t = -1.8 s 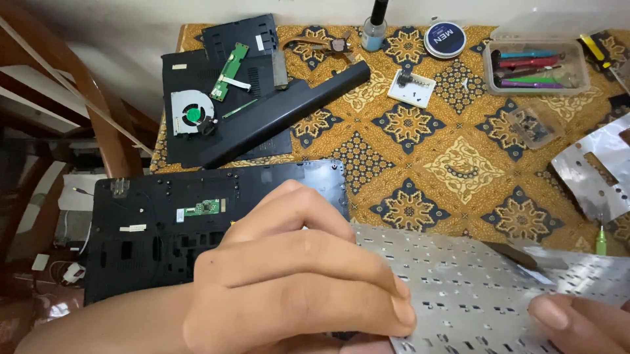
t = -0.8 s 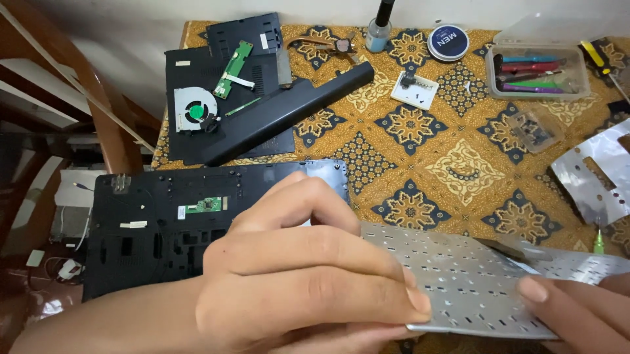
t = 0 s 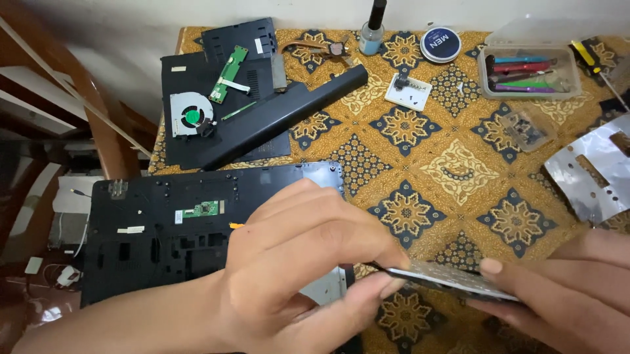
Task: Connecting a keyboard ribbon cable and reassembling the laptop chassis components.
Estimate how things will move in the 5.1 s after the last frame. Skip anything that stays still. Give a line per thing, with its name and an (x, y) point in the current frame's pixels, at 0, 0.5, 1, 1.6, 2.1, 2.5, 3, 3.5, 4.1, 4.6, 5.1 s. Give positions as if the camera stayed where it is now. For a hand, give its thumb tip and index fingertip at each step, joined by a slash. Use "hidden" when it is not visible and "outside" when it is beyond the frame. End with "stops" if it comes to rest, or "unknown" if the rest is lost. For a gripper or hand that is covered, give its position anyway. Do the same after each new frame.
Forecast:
black laptop keyboard with silver backing: (461, 279) (466, 278) (463, 286) (455, 283) (455, 278) (476, 287) (472, 307) (459, 300) (429, 301) (428, 273) (425, 273)
left hand: (392, 275)/(400, 258) (427, 303)/(414, 263) (396, 295)/(411, 280) (433, 298)/(399, 264) (430, 281)/(401, 253) (419, 250)/(396, 223) (380, 246)/(378, 233) (367, 258)/(371, 254) (377, 310)/(378, 291) (373, 312)/(370, 270) (376, 304)/(369, 283)
right hand: (477, 304)/(484, 259) (502, 318)/(495, 273) outside/(507, 284) (501, 334)/(502, 287) (483, 309)/(493, 275) (456, 293)/(454, 262) (445, 287)/(431, 280) (440, 290)/(424, 276) (466, 328)/(445, 280) (467, 297)/(442, 251) (462, 298)/(447, 255)

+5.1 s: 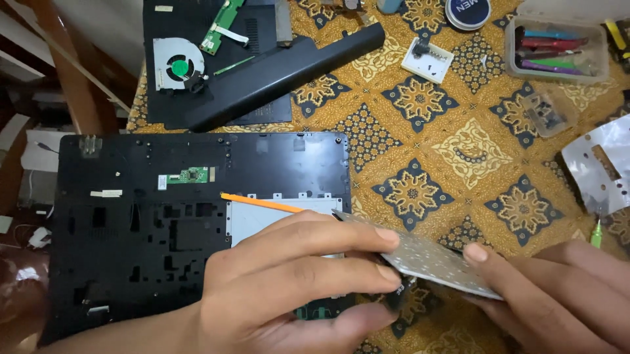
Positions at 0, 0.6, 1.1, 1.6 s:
black laptop keyboard with silver backing: (443, 265) (458, 269) (463, 294) (483, 296)
left hand: (392, 301)/(387, 278) (411, 295)/(417, 282) (439, 290)/(433, 285) (430, 306)/(408, 303)
right hand: (473, 292)/(463, 245) (482, 299)/(477, 245) (511, 325)/(486, 267) (535, 326)/(554, 333)

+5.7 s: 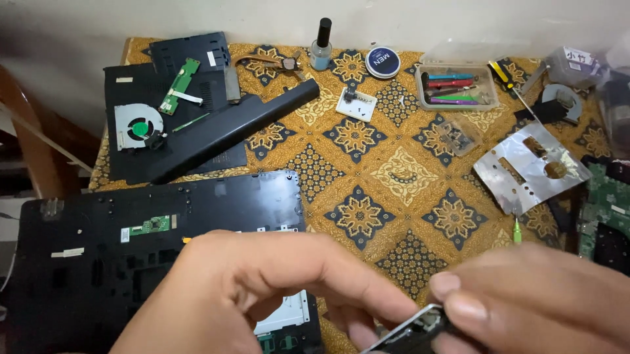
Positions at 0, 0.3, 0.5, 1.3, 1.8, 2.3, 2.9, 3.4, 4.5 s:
black laptop keyboard with silver backing: (413, 336) (415, 336) (414, 339) (409, 344) (408, 342) (408, 340) (400, 343) (384, 329) (378, 279)
left hand: (344, 319)/(334, 338) (353, 316)/(346, 334) (359, 319)/(351, 335) (381, 317)/(376, 332) (398, 304)/(393, 314) (369, 292)/(362, 298) (363, 284)/(360, 287) (345, 257)/(337, 263) (303, 293)/(304, 280)

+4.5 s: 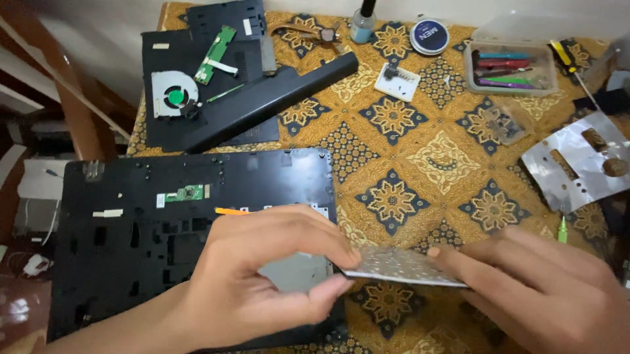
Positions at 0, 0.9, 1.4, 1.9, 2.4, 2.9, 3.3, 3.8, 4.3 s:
black laptop keyboard with silver backing: (423, 267) (424, 261) (418, 263) (417, 267) (414, 264) (407, 264) (408, 270) (412, 276) (406, 282)
left hand: (348, 276)/(350, 262) (333, 288)/(349, 282) (340, 282)/(350, 268) (344, 293)/(351, 275) (341, 286)/(348, 273) (333, 266)/(340, 263) (338, 282)/(343, 271) (343, 294)/(350, 274) (337, 286)/(346, 280)
right hand: (453, 298)/(432, 255) outside/(427, 254) (461, 339)/(428, 255) (461, 332)/(424, 257) (467, 292)/(423, 254) (443, 332)/(418, 261) (453, 296)/(414, 262) (455, 289)/(416, 263) (447, 297)/(414, 274)

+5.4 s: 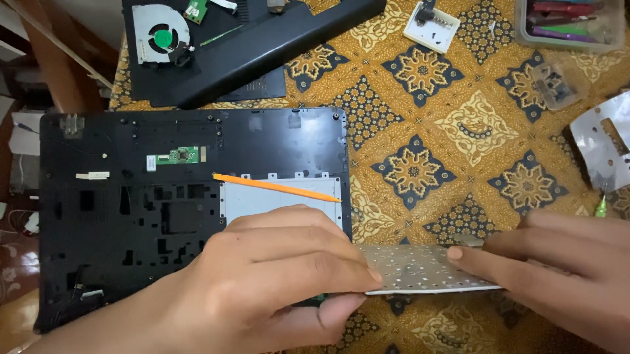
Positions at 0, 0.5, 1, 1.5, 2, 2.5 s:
black laptop keyboard with silver backing: (448, 269) (440, 264) (453, 277) (460, 269) (471, 262) (452, 264)
left hand: (359, 301)/(374, 282) (366, 285)/(375, 260) (364, 239)/(365, 254) (364, 224)/(359, 236) stops
right hand: (497, 352)/(447, 248) (487, 284)/(443, 243) (460, 286)/(421, 239) (454, 270)/(422, 220) (448, 254)/(451, 218) (450, 256)/(449, 218)

